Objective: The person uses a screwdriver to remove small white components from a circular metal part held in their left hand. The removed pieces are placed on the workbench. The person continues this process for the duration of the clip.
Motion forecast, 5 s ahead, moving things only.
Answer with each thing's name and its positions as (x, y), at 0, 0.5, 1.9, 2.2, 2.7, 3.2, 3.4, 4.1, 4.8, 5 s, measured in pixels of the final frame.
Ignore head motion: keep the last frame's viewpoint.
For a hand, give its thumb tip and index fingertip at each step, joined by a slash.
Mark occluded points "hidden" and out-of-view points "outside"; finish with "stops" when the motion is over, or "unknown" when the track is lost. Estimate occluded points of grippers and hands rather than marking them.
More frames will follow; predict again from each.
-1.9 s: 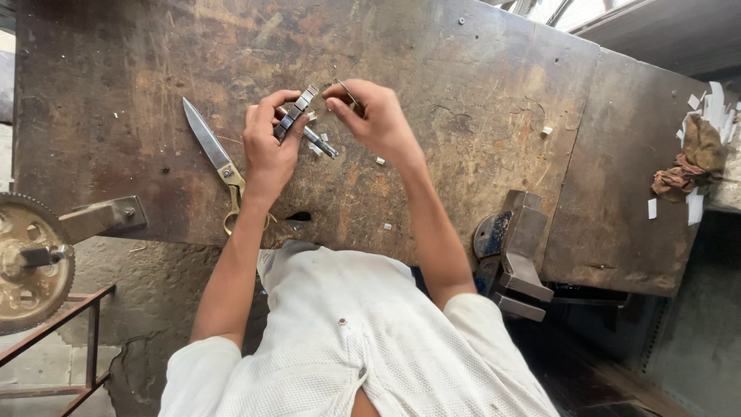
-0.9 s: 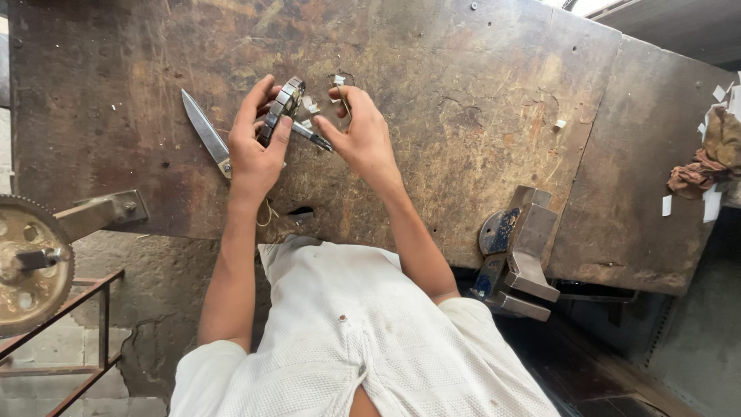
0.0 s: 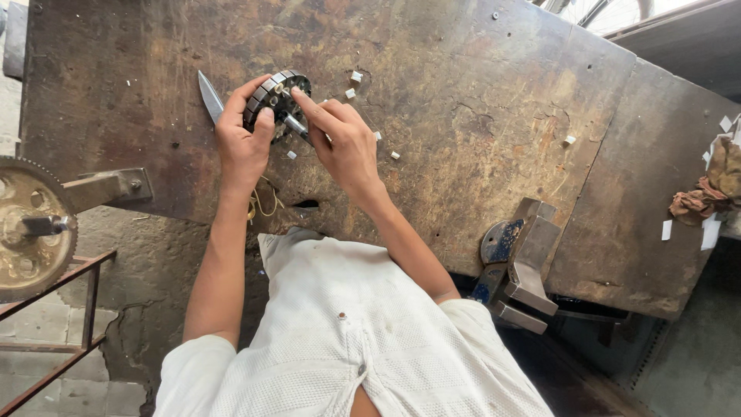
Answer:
round slotted metal stator with shaft: (278, 104) (276, 103) (289, 127) (294, 135) (287, 141) (270, 123) (267, 129) (301, 110) (313, 111) (315, 111)
green-handled screwdriver: (315, 122) (305, 112) (332, 136) (345, 112) (336, 108) (354, 131) (337, 147) (349, 130) stops
left hand: (269, 108)/(264, 79) (267, 113)/(263, 83) (297, 131)/(286, 106) (300, 142)/(296, 114) (298, 147)/(287, 114) (250, 129)/(231, 113) (244, 131)/(232, 116) (291, 113)/(294, 92) (315, 117)/(307, 94) (316, 113)/(307, 91)
right hand: (313, 123)/(296, 89) (315, 123)/(288, 88) (317, 130)/(316, 121) (325, 113)/(332, 102) (308, 122)/(311, 116) (356, 138)/(348, 115) (339, 152)/(330, 131) (355, 143)/(342, 105) (354, 144)/(344, 106) (355, 143)/(347, 108)

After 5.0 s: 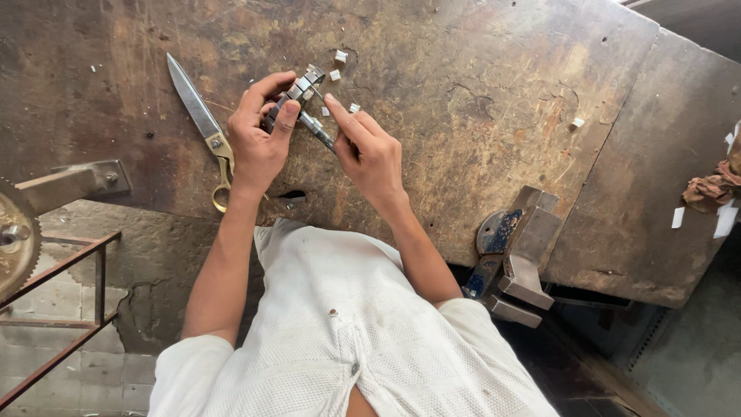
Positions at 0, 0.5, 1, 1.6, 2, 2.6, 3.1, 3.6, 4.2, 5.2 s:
round slotted metal stator with shaft: (296, 98) (284, 93) (279, 96) (287, 80) (265, 77) (266, 107) (285, 134) (298, 134) (302, 140) (272, 141)
green-handled screwdriver: (337, 122) (315, 92) (374, 116) (332, 122) (335, 115) (334, 120) (350, 145) (353, 161) (345, 173) (319, 137)
left hand: (297, 101)/(287, 75) (278, 96)/(275, 73) (271, 109)/(266, 73) (282, 77)/(272, 60) (251, 70)/(251, 35) (263, 101)/(254, 75) (299, 139)/(289, 104) (306, 136)/(294, 107) (313, 143)/(305, 114) (287, 142)/(267, 109)
right hand: (343, 132)/(332, 95) (294, 99)/(307, 75) (355, 113)/(364, 98) (332, 121)/(317, 87) (326, 107)/(315, 79) (325, 134)/(316, 111) (339, 156)/(331, 137) (340, 166)/(337, 149) (333, 179)/(333, 156) (302, 136)/(298, 112)

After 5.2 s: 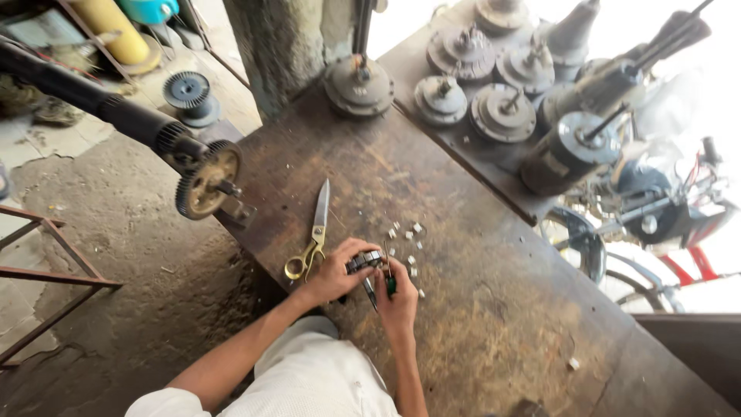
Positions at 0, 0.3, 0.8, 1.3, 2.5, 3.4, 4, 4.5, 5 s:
green-handled screwdriver: (389, 278) (380, 279) (379, 277) (377, 272) (388, 263) (389, 264) (388, 265) (408, 280) (391, 285)
left hand: (372, 269)/(374, 246) (368, 262)/(374, 244) (371, 258)/(373, 239) (365, 253)/(371, 239) (374, 252)/(373, 241) (376, 257)/(375, 240) (378, 261)/(375, 244) (380, 262)/(375, 244) (360, 256)/(368, 243)
right hand: (380, 272)/(386, 258) (376, 274)/(381, 256) (374, 269)/(380, 252) (371, 266)/(378, 256) (379, 258)/(385, 255) (377, 258)/(383, 257) (376, 262)/(383, 266) (399, 274)/(401, 271) (370, 281)/(383, 274)

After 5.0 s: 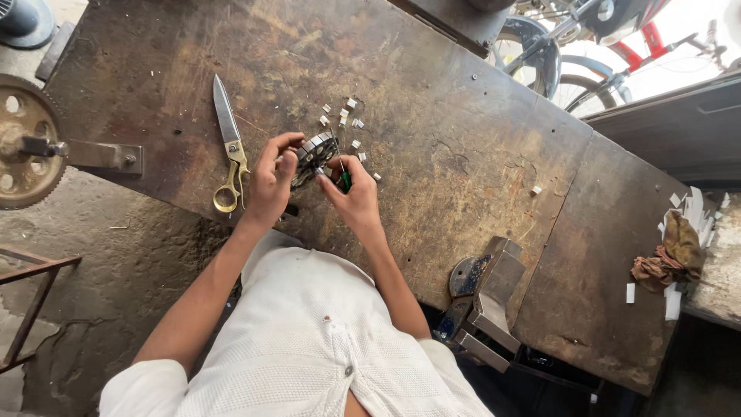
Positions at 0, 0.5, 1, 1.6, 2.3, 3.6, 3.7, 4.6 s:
green-handled screwdriver: (344, 174) (343, 175) (335, 169) (330, 160) (324, 162) (342, 149) (342, 146) (326, 155)
left hand: (291, 156)/(298, 136) (310, 164)/(305, 138) (295, 152)/(308, 151) (308, 138)/(306, 141) (301, 134)/(303, 129) (311, 158)/(305, 134) (313, 154)/(307, 132) (297, 132)/(302, 128)
right hand: (320, 178)/(332, 165) (326, 173)/(335, 163) (325, 165)/(327, 158) (321, 153)/(326, 152) (310, 154)/(320, 147) (333, 139)/(338, 141) (332, 139)/(336, 140) (322, 157)/(322, 142)

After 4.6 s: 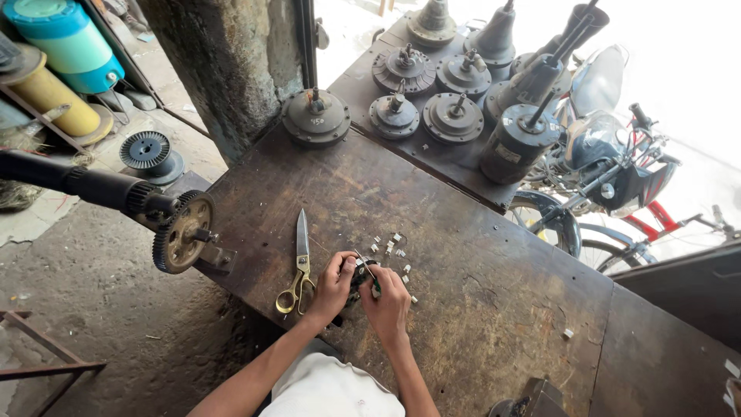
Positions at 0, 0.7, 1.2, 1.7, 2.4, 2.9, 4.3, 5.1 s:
round slotted metal stator with shaft: (361, 275) (352, 275) (355, 275) (362, 276) (368, 278) (362, 274) (349, 290) (365, 287)
green-handled screwdriver: (373, 277) (369, 287) (371, 285) (378, 285) (389, 284) (394, 267) (368, 296) (385, 292)
left hand: (352, 259)/(355, 257) (353, 265)/(354, 260) (353, 265)/(354, 263) (358, 265)/(359, 262) (366, 276)/(369, 268) (354, 272)/(351, 260) (344, 285)/(344, 281) (361, 277)/(358, 273)
right hand: (369, 278)/(371, 266) (363, 283)/(365, 273) (360, 282)/(368, 273) (368, 279)/(375, 275) (384, 276)/(383, 272) (387, 259)/(384, 257) (353, 291)/(358, 284) (371, 290)/(377, 290)

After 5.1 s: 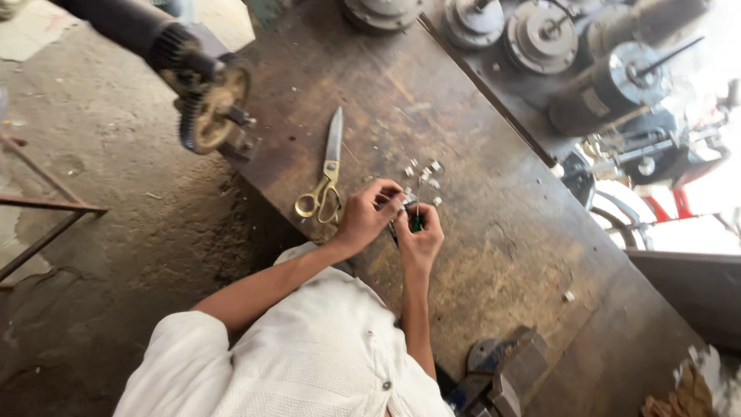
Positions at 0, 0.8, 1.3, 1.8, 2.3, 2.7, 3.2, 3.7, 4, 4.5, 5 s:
round slotted metal stator with shaft: (398, 208) (404, 202) (408, 199) (422, 204) (435, 197) (415, 203) (416, 199) (409, 201) stops
green-handled screwdriver: (417, 218) (419, 213) (426, 210) (436, 213) (459, 225) (428, 214) (424, 219) (422, 210) stops
left hand: (400, 200)/(396, 193) (394, 198)/(402, 176) (405, 199)/(412, 182) (427, 208)/(432, 186) (437, 198)/(438, 175) (416, 201)/(418, 182) (422, 198)/(419, 184) (415, 194)/(408, 183) (420, 198)/(414, 189) (418, 193)/(415, 187) (413, 197)/(410, 189)
right hand: (403, 213)/(409, 213) (412, 206)/(420, 197) (412, 205)/(425, 195) (426, 210)/(437, 205) (449, 216)/(460, 212) (419, 207)/(431, 199) stops

